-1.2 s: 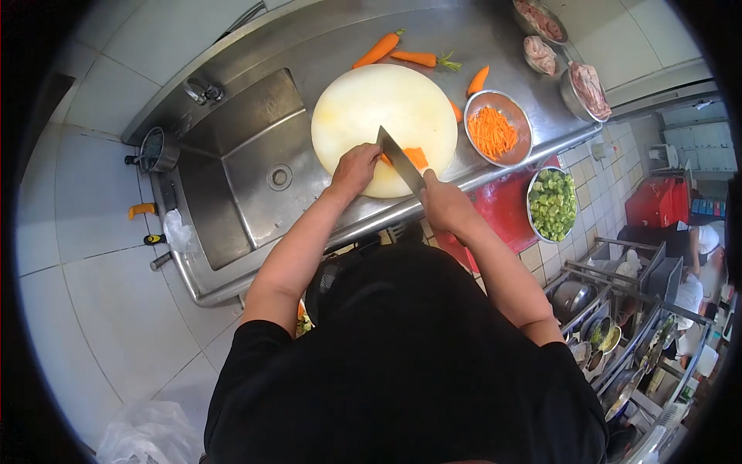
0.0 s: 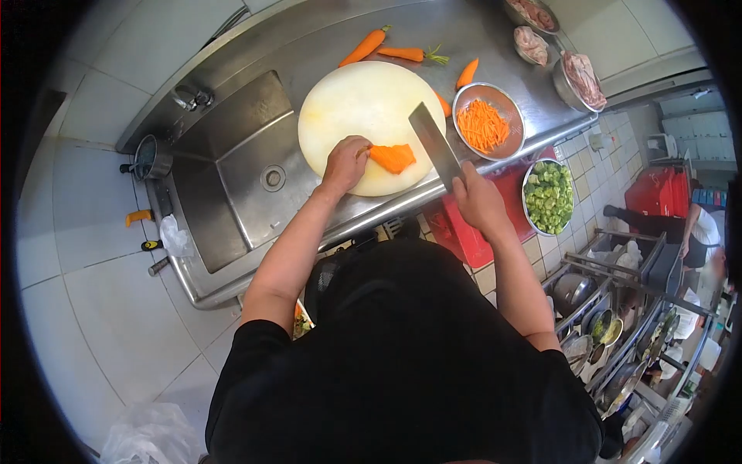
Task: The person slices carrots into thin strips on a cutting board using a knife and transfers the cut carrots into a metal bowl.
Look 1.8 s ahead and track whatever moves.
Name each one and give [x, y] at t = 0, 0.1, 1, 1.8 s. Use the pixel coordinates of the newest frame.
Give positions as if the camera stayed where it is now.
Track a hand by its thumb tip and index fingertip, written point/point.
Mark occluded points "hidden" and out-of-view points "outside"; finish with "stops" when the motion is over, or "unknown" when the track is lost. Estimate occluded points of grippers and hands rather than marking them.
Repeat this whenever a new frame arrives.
cleaver with wooden handle: [437, 147] [433, 134] [410, 119] [410, 119]
left hand: [369, 153]/[370, 144] [382, 155]/[381, 139] [405, 171]/[399, 144] [406, 170]/[402, 147]
right hand: [458, 181]/[465, 175] [457, 172]/[465, 165] [415, 164]/[413, 152] [410, 169]/[413, 161]

